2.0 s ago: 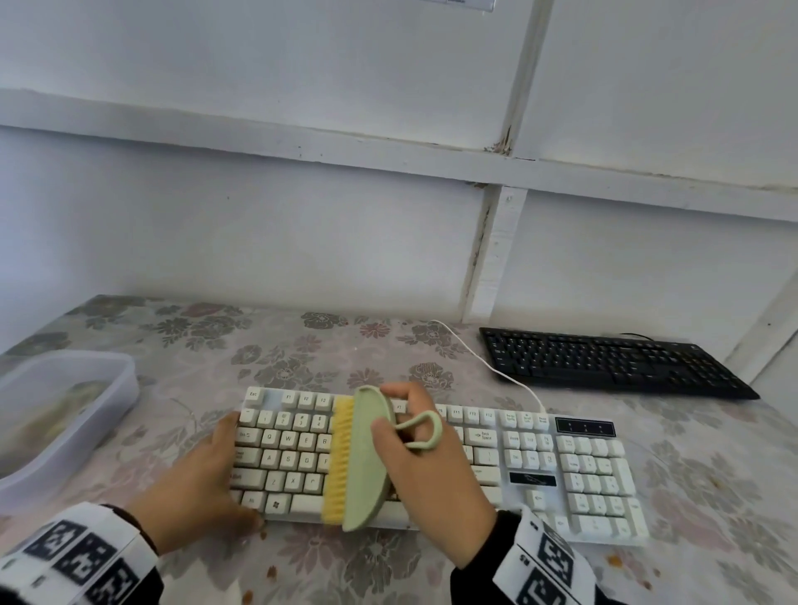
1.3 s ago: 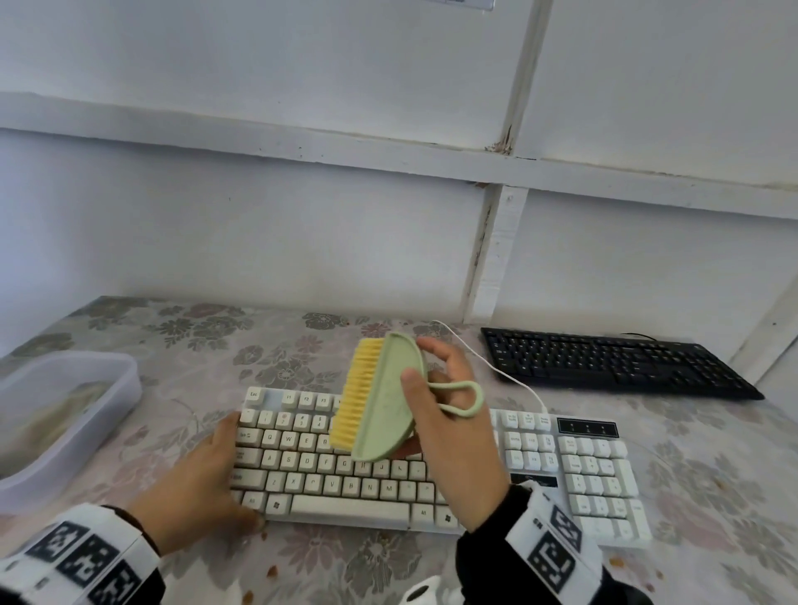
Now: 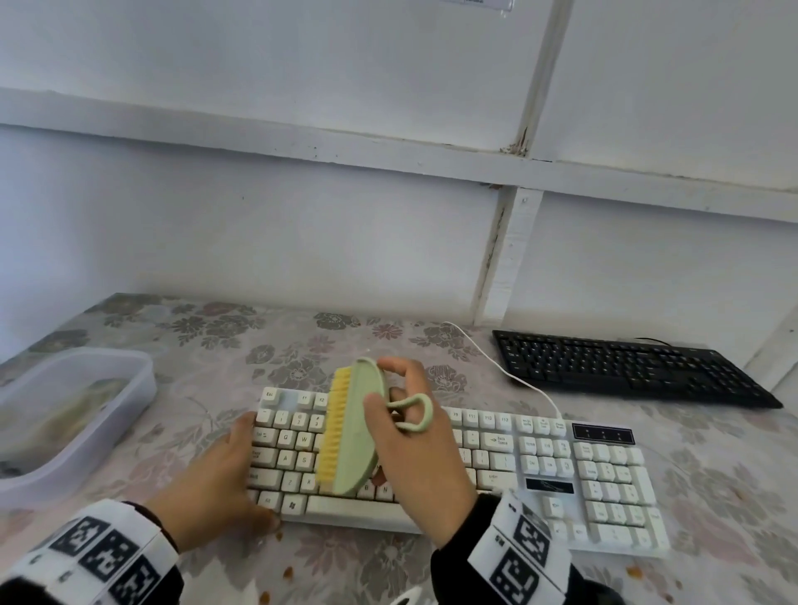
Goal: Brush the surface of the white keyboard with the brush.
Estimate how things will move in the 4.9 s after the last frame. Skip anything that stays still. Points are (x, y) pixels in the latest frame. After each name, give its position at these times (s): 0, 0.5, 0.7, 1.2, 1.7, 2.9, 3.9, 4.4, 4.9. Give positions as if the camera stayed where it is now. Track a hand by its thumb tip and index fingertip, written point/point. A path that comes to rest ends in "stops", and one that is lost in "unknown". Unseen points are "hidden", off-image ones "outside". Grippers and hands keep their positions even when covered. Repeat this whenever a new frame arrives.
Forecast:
light green hand brush with yellow bristles: (355, 427) (356, 439) (348, 490) (343, 427) (335, 436) (330, 453) (350, 422) (365, 403) (371, 399)
right hand: (365, 391)/(361, 371) (368, 405)/(363, 386) (349, 434)/(340, 417) (354, 391)/(351, 373) (347, 403)/(341, 380) (343, 409)/(337, 393) (333, 411)/(334, 385) (355, 402)/(373, 419) (384, 381)/(382, 393)

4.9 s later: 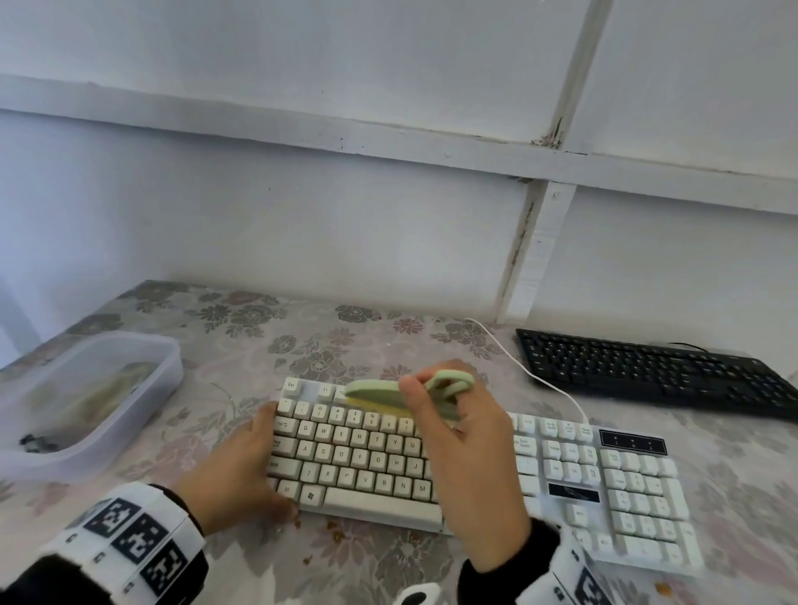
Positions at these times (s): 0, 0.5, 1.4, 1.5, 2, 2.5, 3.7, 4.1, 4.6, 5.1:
light green hand brush with yellow bristles: (394, 395) (342, 394) (408, 399) (404, 398) (464, 417) (490, 417) (563, 422) (611, 428) (663, 427) (471, 408)
right hand: (408, 378)/(404, 389) (332, 374)/(332, 378) (417, 373)/(417, 385) (420, 379)/(420, 391) (468, 401)/(466, 399) (500, 398)/(502, 403) (576, 403)/(574, 398) (623, 407)/(626, 398) (673, 409)/(678, 394) (472, 404)/(473, 400)

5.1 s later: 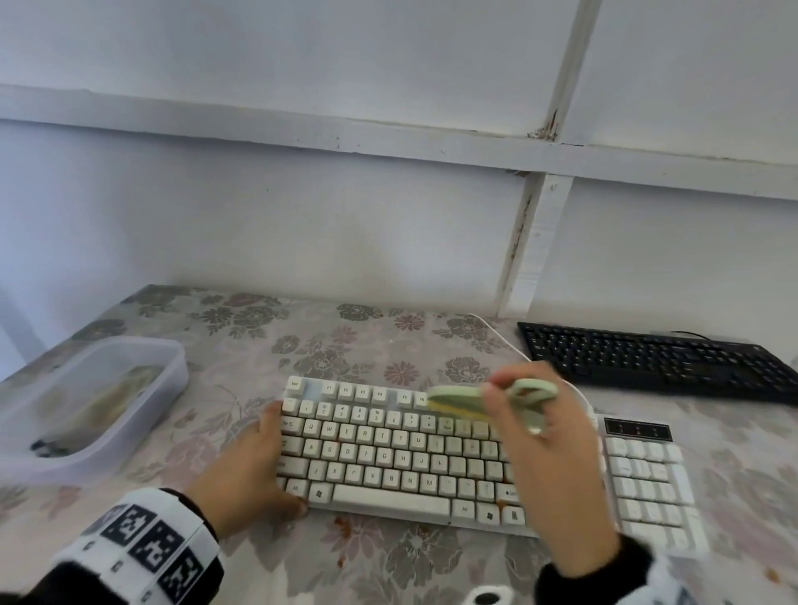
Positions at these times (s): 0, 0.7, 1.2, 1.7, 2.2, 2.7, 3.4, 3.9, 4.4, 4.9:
light green hand brush with yellow bristles: (475, 400) (315, 411) (327, 415) (373, 420) (431, 427) (488, 433) (541, 434) (594, 435) (609, 440) (670, 450)
right hand: (476, 397)/(476, 392) (317, 413)/(317, 401) (326, 421)/(325, 410) (380, 417)/(377, 404) (429, 421)/(432, 387) (495, 423)/(493, 419) (542, 419)/(538, 394) (599, 424)/(598, 408) (624, 420)/(625, 406) (682, 430)/(678, 413)

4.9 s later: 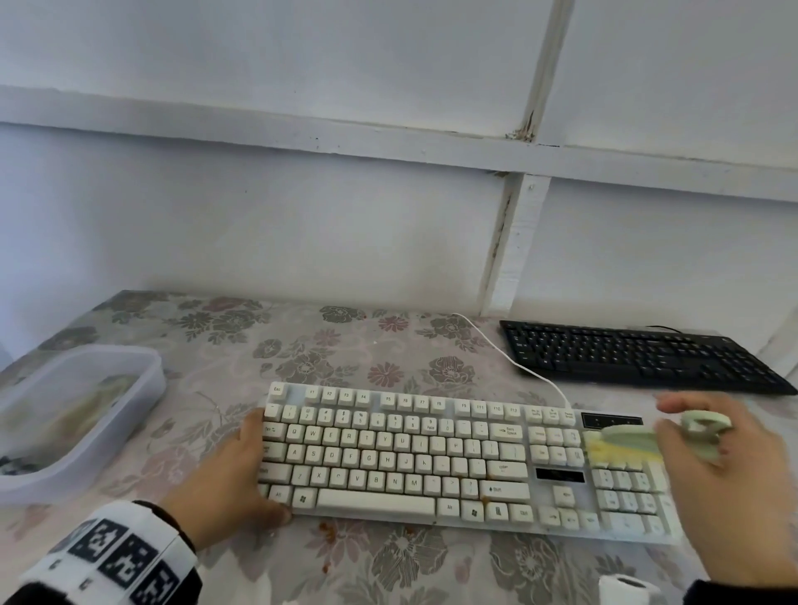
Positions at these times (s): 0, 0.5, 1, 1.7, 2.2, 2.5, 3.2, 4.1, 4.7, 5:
light green hand brush with yellow bristles: (645, 442) (351, 458) (363, 456) (313, 472) (288, 463) (333, 460) (422, 469) (442, 466) (539, 477) (598, 487)
left hand: (297, 511)/(279, 401) (296, 511)/(280, 404) (296, 509)/(276, 398) (303, 504)/(287, 410) (306, 486)/(291, 421) (297, 511)/(283, 409) stops
right hand: (656, 422)/(651, 405) (351, 470)/(351, 455) (365, 464)/(364, 444) (302, 485)/(302, 464) (278, 475)/(276, 455) (322, 473)/(320, 450) (419, 473)/(426, 426) (437, 473)/(437, 457) (535, 476)/(536, 463) (598, 473)/(602, 472)

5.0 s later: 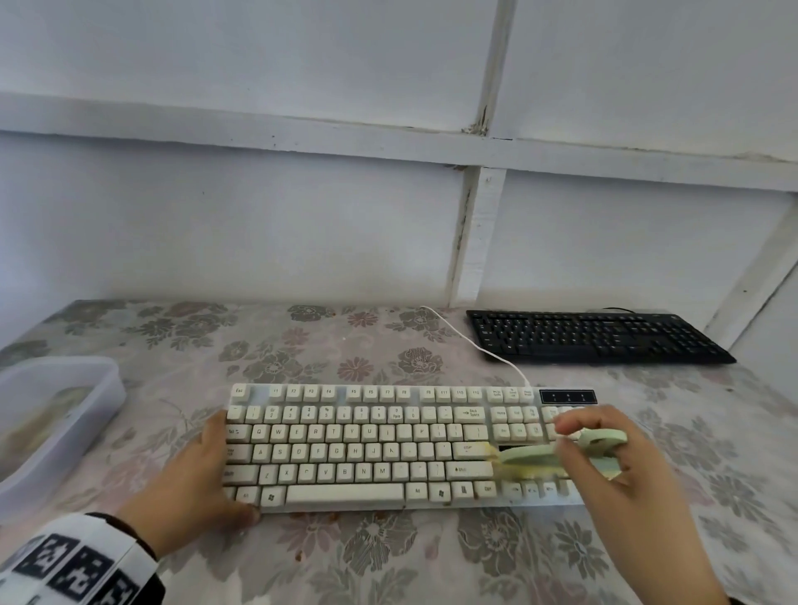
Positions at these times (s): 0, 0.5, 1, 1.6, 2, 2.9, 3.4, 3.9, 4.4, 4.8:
light green hand brush with yellow bristles: (549, 457) (572, 447) (576, 447) (641, 447) (655, 444) (508, 436) (236, 496) (282, 481) (335, 460) (350, 449)
left hand: (267, 512)/(245, 410) (265, 522)/(245, 414) (262, 519)/(242, 415) (259, 531)/(242, 416) (258, 526)/(240, 414) (268, 512)/(243, 403) (262, 455)/(253, 412) (270, 509)/(252, 407) stops
right hand: (549, 444)/(550, 442) (573, 430)/(573, 425) (590, 430)/(591, 429) (646, 428)/(644, 418) (663, 424)/(669, 421) (514, 428)/(518, 438) (238, 498)/(240, 479) (291, 482)/(291, 461) (343, 459)/(340, 447) (354, 446)/(354, 436)

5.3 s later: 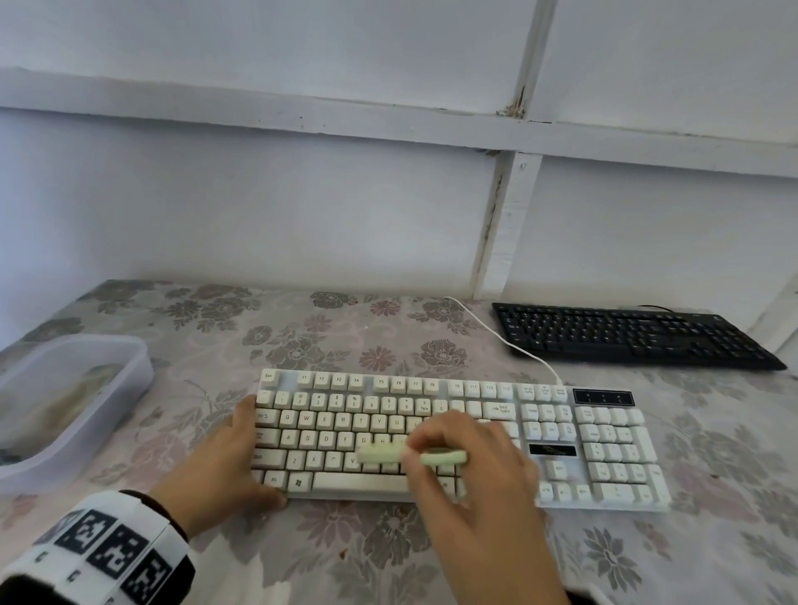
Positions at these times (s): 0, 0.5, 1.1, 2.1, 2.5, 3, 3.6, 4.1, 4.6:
light green hand brush with yellow bristles: (399, 454) (390, 479) (463, 478) (546, 469) (611, 461) (628, 474) (678, 467) (739, 485) (338, 505)
right hand: (400, 466)/(401, 447) (396, 489)/(398, 476) (456, 478)/(463, 462) (550, 471)/(559, 477) (620, 449)/(635, 453) (638, 461)/(650, 465) (695, 460)/(704, 462) (750, 465)/(756, 462) (337, 525)/(341, 497)

